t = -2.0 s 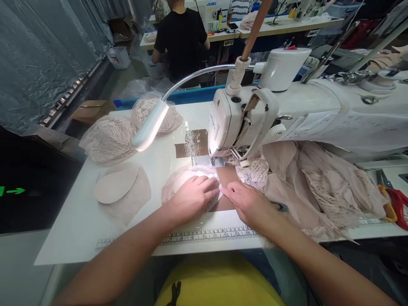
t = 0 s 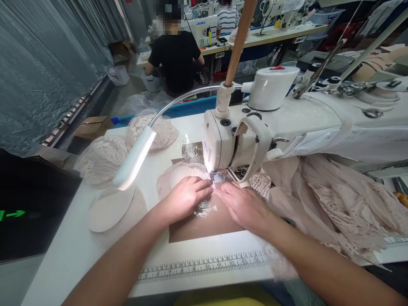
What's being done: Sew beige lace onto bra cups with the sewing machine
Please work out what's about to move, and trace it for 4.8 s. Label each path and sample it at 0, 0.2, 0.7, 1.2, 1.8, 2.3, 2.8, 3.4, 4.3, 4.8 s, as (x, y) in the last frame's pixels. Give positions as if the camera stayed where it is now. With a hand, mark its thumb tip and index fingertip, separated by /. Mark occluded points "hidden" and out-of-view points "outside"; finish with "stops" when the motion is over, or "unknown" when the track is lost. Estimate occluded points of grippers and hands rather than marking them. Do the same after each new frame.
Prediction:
beige bra cup with lace and mesh: (184, 180) (183, 176) (183, 172) (195, 204) (196, 208) (195, 200) (193, 192) (190, 184) stops
left hand: (206, 195)/(215, 189) (204, 189)/(213, 184) (202, 184)/(211, 177) (200, 191)/(198, 190) (210, 200)/(213, 189) (203, 197)/(213, 185) (205, 194)/(213, 187) (205, 190)/(210, 179) (205, 199)/(213, 190) (208, 202)/(213, 190)
right hand: (227, 195)/(216, 194) (226, 193)/(212, 187) (227, 193)/(212, 187) (227, 189)/(216, 189) (226, 193)/(214, 190) (224, 191)/(213, 186) (223, 191)/(212, 187) (223, 192)/(211, 185) (226, 193)/(213, 188) (227, 198)/(214, 196)

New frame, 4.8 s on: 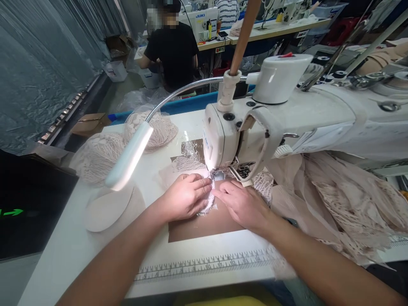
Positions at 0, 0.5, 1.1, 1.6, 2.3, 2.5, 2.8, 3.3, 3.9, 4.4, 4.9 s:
beige bra cup with lace and mesh: (188, 183) (186, 180) (185, 181) (184, 179) (181, 166) (172, 168) (166, 169) stops
beige bra cup with lace and mesh: (113, 212) (113, 212) (113, 212) (113, 212) (113, 212) (113, 212) (105, 211) (167, 256) (210, 221) (209, 221) (206, 217)
left hand: (208, 201)/(213, 188) (209, 194)/(209, 181) (211, 201)/(215, 195) (209, 198)/(213, 188) (195, 178)/(198, 169) (188, 174)/(189, 165) (159, 183)/(146, 169) (149, 245)/(155, 226) (199, 192)/(201, 192) (212, 203)/(214, 186) (211, 201)/(214, 182)
right hand: (227, 197)/(214, 194) (227, 190)/(215, 183) (224, 196)/(215, 196) (226, 192)/(214, 187) (223, 191)/(212, 185) (223, 192)/(213, 187) (222, 193)/(212, 187) (223, 192)/(213, 187) (223, 201)/(227, 210) (220, 196)/(215, 188) (220, 194)/(219, 189)

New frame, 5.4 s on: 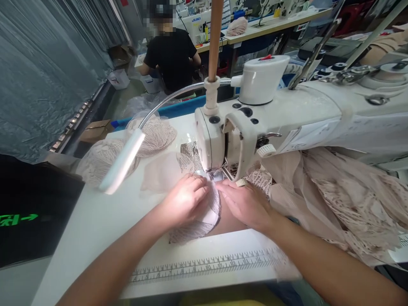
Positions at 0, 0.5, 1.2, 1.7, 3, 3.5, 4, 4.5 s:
beige bra cup with lace and mesh: (196, 212) (194, 211) (194, 209) (195, 204) (194, 194) (193, 185) stops
left hand: (205, 198)/(212, 190) (207, 196)/(210, 187) (204, 196)/(214, 187) (201, 195)/(212, 189) (204, 191)/(210, 181) (204, 196)/(208, 187) (201, 191)/(197, 197) (204, 203)/(212, 187)

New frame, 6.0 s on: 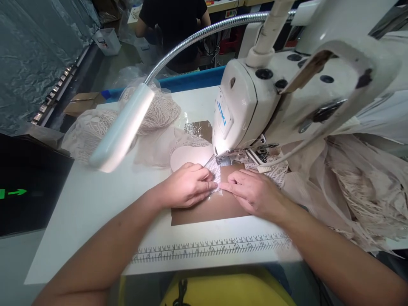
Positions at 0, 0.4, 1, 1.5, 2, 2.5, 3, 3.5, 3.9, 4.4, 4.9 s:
beige bra cup with lace and mesh: (194, 165) (194, 165) (194, 166) (194, 163) (192, 158) (191, 156) (201, 187) (203, 187) (203, 183) (201, 179) (198, 174)
left hand: (209, 193)/(219, 185) (210, 193)/(219, 187) (214, 180)/(221, 170) (211, 178)/(218, 169) (206, 175)/(218, 168) (205, 170)/(216, 160) (212, 183)/(214, 176) (218, 183)/(222, 171) (217, 184)/(221, 169) (216, 182)/(221, 171) (212, 177)/(218, 169)
right hand: (235, 187)/(219, 187) (234, 189)/(220, 189) (232, 193)/(222, 192) (235, 185)/(222, 184) (234, 175)/(221, 169) (236, 176)/(220, 170) (234, 175)/(223, 170) (233, 177)/(222, 174) (233, 185)/(222, 184) stops

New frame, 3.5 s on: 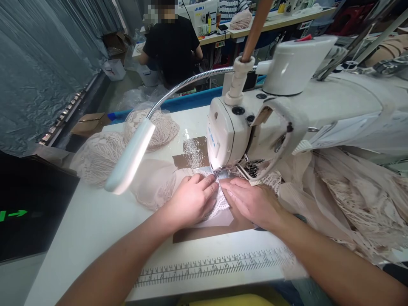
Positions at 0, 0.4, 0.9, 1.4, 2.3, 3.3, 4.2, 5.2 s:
beige bra cup with lace and mesh: (204, 201) (203, 197) (201, 193) (198, 188) (185, 195) (206, 212) (186, 200) (186, 200)
left hand: (217, 197)/(220, 184) (216, 198)/(219, 182) (215, 196)/(219, 184) (210, 191)/(217, 183) (216, 178)/(208, 186) (221, 195)/(213, 208) (240, 215)/(230, 210) (230, 197)/(238, 183)
right hand: (231, 190)/(220, 187) (231, 198)/(221, 197) (232, 199)/(221, 197) (232, 197)/(221, 194) (229, 199)/(219, 199) (231, 206)/(223, 206) (243, 201)/(240, 198) (218, 160)/(212, 158)

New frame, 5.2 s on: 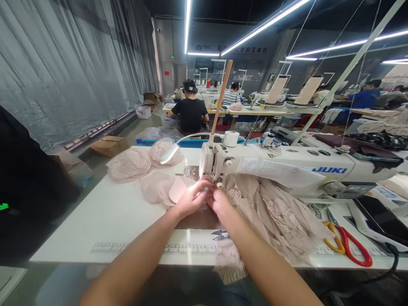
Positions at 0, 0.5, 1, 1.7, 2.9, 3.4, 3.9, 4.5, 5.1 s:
black thread snips: (221, 235) (221, 235) (221, 235) (237, 226) (211, 198) (215, 193) (209, 184) (202, 176) (190, 172)
left hand: (208, 192)/(213, 185) (200, 185)/(199, 189) (207, 198)/(208, 201) (201, 201)/(199, 206) (210, 200)/(206, 207) (204, 188)/(201, 193) unknown
right hand: (206, 179)/(203, 178) (204, 185)/(203, 185) (216, 197)/(217, 200) (244, 239)/(229, 233) (212, 205)/(213, 214) (219, 203)/(215, 200) (210, 192)/(205, 192) (209, 193)/(208, 198) (205, 191)/(204, 195)

